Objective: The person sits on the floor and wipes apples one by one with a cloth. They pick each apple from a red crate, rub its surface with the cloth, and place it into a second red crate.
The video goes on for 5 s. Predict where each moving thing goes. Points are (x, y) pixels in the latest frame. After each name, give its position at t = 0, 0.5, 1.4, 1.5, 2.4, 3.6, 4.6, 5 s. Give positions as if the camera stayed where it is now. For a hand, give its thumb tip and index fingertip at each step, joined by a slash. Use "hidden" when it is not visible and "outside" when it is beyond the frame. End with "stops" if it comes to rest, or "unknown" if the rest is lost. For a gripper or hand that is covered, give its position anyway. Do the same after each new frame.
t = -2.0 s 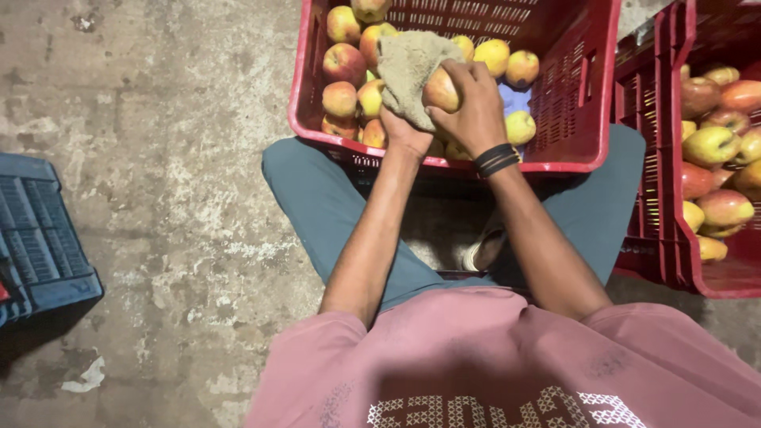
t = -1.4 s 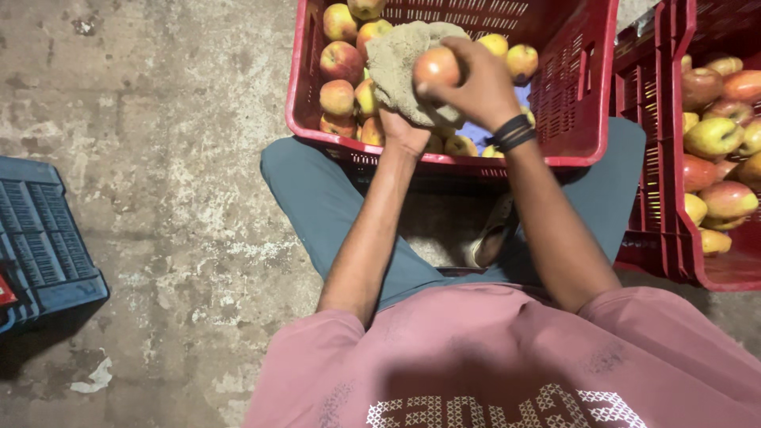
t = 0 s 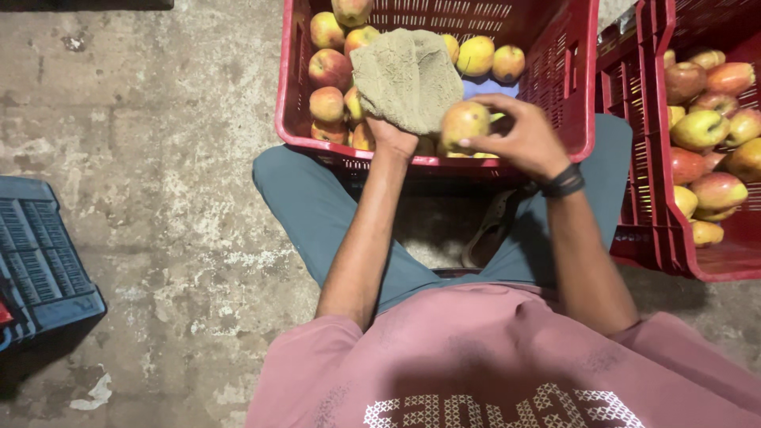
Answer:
beige cloth: (405, 80) (409, 80) (405, 81) (402, 80) (391, 83) (400, 83) (388, 75) (394, 72)
red and yellow apple: (465, 125) (728, 93) (738, 161) stops
yellow apple with orange blush: (476, 56) (476, 56) (476, 56) (476, 56) (463, 59) (465, 75) (414, 108) (421, 109)
left hand: (365, 87)/(393, 65) (366, 86)/(393, 64) (362, 86)/(390, 63) (356, 91)/(386, 63) (352, 96)/(375, 72) (359, 95)/(386, 66) (369, 90)/(419, 78) (375, 90)/(402, 70)
right hand: (465, 145)/(471, 106) (740, 103)/(729, 95) (557, 46)/(557, 28) (501, 61)/(504, 31) (456, 77)/(470, 43) (473, 78)/(478, 44) (435, 75)/(436, 72) (415, 111)/(427, 69)

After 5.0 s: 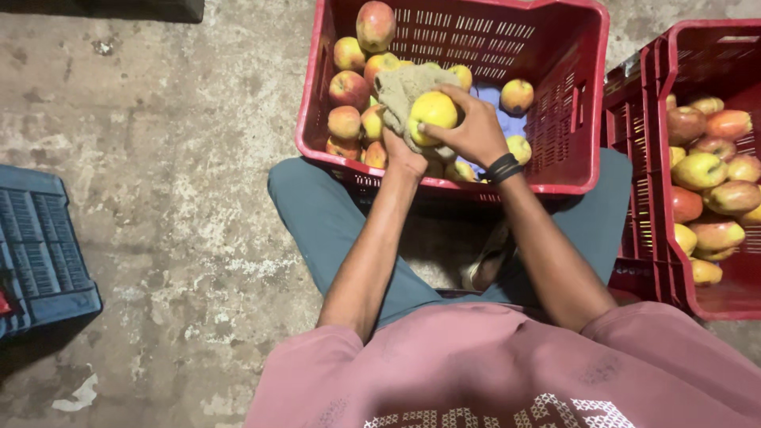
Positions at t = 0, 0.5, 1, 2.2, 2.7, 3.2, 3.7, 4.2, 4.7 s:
beige cloth: (404, 93) (395, 96) (407, 92) (408, 86) (399, 109) (410, 91) (392, 98) (390, 99) (399, 87)
yellow apple with orange blush: (433, 118) (427, 104) (426, 132) (428, 117) (425, 96) (427, 129) (430, 109) (429, 98) (422, 122)
left hand: (385, 108)/(412, 92) (384, 104)/(410, 87) (378, 106)/(413, 89) (389, 103)/(415, 87) (384, 103)/(409, 85) (388, 103)/(419, 90) (376, 109)/(395, 87) (365, 113)/(389, 84) (374, 111)/(406, 93)
right hand: (424, 126)/(436, 89) (424, 135)/(431, 84) (432, 123)/(427, 112) (419, 139)/(426, 94) (449, 94)/(459, 67) (429, 130)/(423, 105) (418, 128)/(424, 82) (427, 99)/(438, 65) (426, 118)/(424, 103)

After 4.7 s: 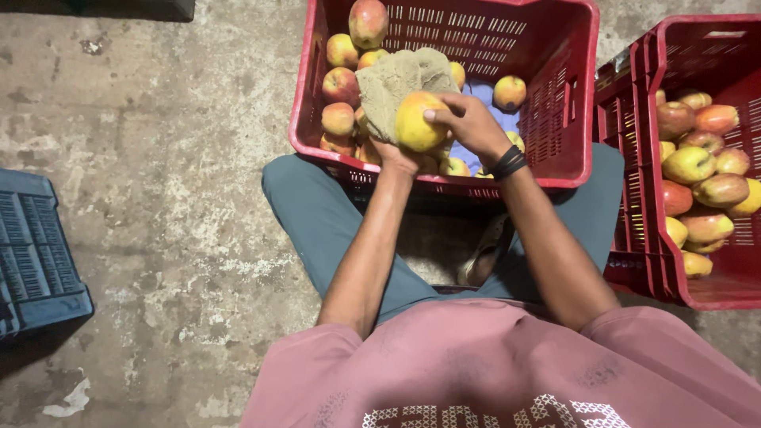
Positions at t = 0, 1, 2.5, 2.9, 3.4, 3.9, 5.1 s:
beige cloth: (398, 86) (388, 98) (413, 85) (409, 93) (393, 101) (407, 85) (400, 92)
yellow apple with orange blush: (422, 121) (425, 86) (429, 126) (452, 97) (429, 107) (417, 126) (437, 113)
right hand: (426, 117)/(424, 101) (420, 88)/(437, 55) (442, 107)/(440, 116) (435, 111)/(465, 68) (446, 84)/(447, 73) (419, 117)/(415, 98) (436, 140)/(444, 81)

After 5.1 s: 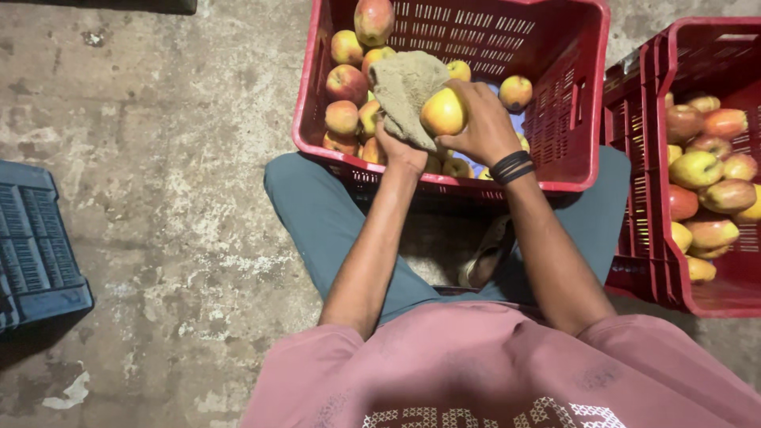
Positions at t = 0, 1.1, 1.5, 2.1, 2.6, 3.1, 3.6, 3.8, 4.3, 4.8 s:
beige cloth: (405, 90) (397, 95) (403, 91) (408, 90) (406, 93) (406, 87) (422, 84) (419, 97) (420, 86) (406, 95)
yellow apple with orange blush: (444, 113) (429, 95) (434, 112) (432, 114) (442, 120) (441, 101) (446, 126) (463, 91) (442, 129) (445, 98)
left hand: (381, 108)/(401, 85) (389, 95)/(416, 77) (383, 100)/(410, 79) (385, 101)/(414, 80) (376, 105)/(407, 81) (392, 97)/(422, 76) (390, 99)/(421, 82) (398, 96)/(429, 79) (393, 102)/(419, 84) (385, 95)/(418, 75)
right hand: (442, 140)/(452, 80) (425, 125)/(439, 63) (442, 132)/(441, 80) (440, 143)/(441, 83) (429, 143)/(447, 87) (432, 129)/(445, 68) (436, 155)/(458, 100) (441, 119)/(475, 77) (449, 139)/(451, 98) (438, 122)/(439, 72)

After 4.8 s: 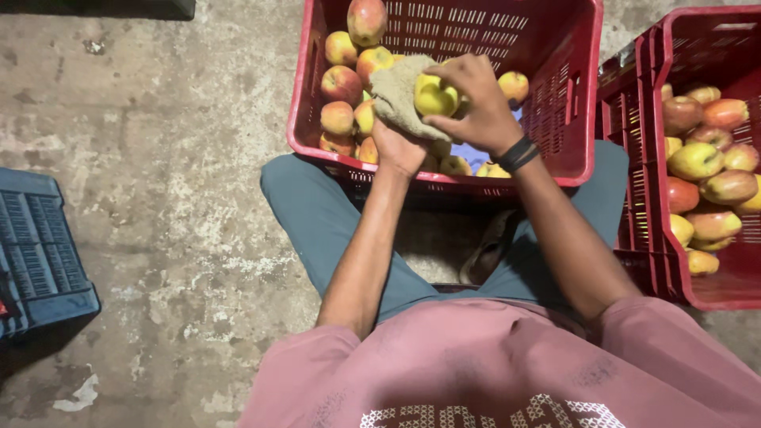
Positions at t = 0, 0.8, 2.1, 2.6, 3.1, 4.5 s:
beige cloth: (400, 93) (396, 88) (356, 71) (363, 69) (386, 77) (408, 74)
yellow apple with orange blush: (436, 95) (425, 110) (658, 77) stops
yellow-green apple: (512, 141) (512, 141) (512, 141) (500, 141) (446, 67) (415, 104)
left hand: (378, 93)/(410, 72) (379, 92)/(407, 74) (327, 85)/(348, 58) (345, 86)/(365, 65) (354, 80)/(382, 57) (380, 94)/(416, 83)
right hand: (431, 119)/(430, 69) (419, 129)/(430, 79) (693, 87)/(708, 74) (499, 145)/(493, 133) (467, 64)/(456, 74) (424, 109)/(430, 95)

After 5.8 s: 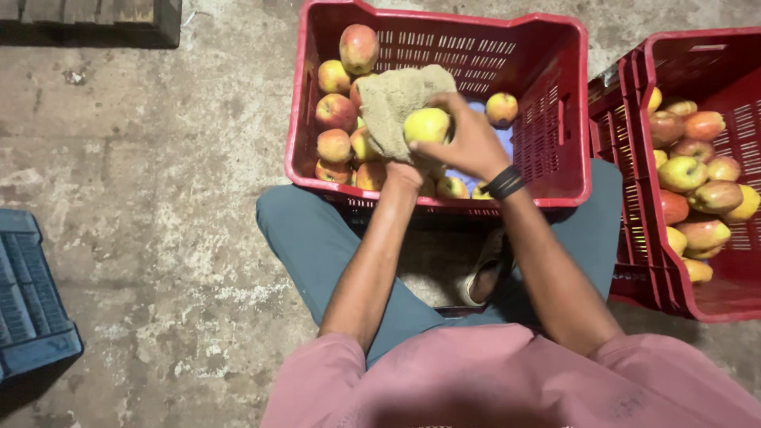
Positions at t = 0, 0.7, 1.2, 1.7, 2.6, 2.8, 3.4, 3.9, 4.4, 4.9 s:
beige cloth: (397, 102) (393, 100) (390, 110) (394, 109) (394, 118) (393, 116) (392, 110) (398, 109) (406, 102) (401, 93)
yellow-green apple: (427, 128) (424, 127) (428, 121) (429, 129) (437, 112) (435, 119) (430, 127) (436, 116) (433, 133) (433, 125)
left hand: (387, 119)/(419, 104) (385, 119)/(416, 105) (381, 119)/(406, 98) (387, 122)/(423, 108) (384, 122)/(410, 101) (385, 125)/(410, 105) (388, 125)/(419, 108) (391, 118)/(419, 100) (403, 117)/(430, 104) (397, 110)/(428, 101)
right hand: (418, 147)/(435, 106) (418, 147)/(435, 110) (423, 147)/(436, 96) (433, 132)/(431, 109) (426, 130)/(452, 85) (425, 143)/(448, 102) (427, 140)/(432, 98) (456, 96)/(463, 87) (428, 147)/(438, 107) (427, 147)/(438, 100)

